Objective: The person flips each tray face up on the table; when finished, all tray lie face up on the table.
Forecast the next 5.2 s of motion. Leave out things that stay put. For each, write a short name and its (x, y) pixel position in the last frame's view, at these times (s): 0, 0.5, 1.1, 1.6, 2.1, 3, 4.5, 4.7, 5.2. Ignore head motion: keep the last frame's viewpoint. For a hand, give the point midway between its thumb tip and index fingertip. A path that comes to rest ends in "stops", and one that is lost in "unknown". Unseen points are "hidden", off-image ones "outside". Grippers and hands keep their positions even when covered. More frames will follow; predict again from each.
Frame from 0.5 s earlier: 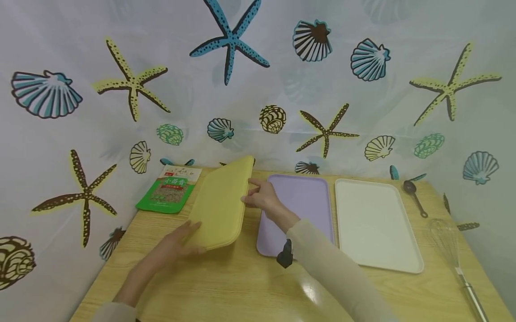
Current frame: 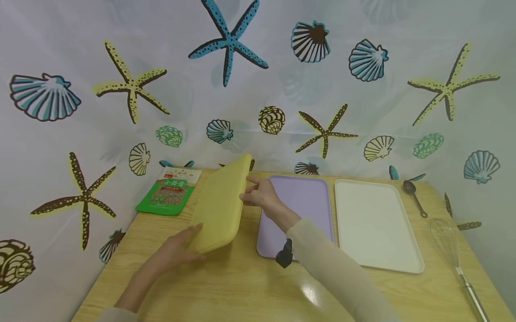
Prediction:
left hand: (196, 232) (198, 230) (204, 218) (206, 207) (199, 209) (181, 204) (169, 216) stops
right hand: (232, 184) (228, 179) (223, 171) (217, 166) (211, 169) (231, 211) (246, 205) stops

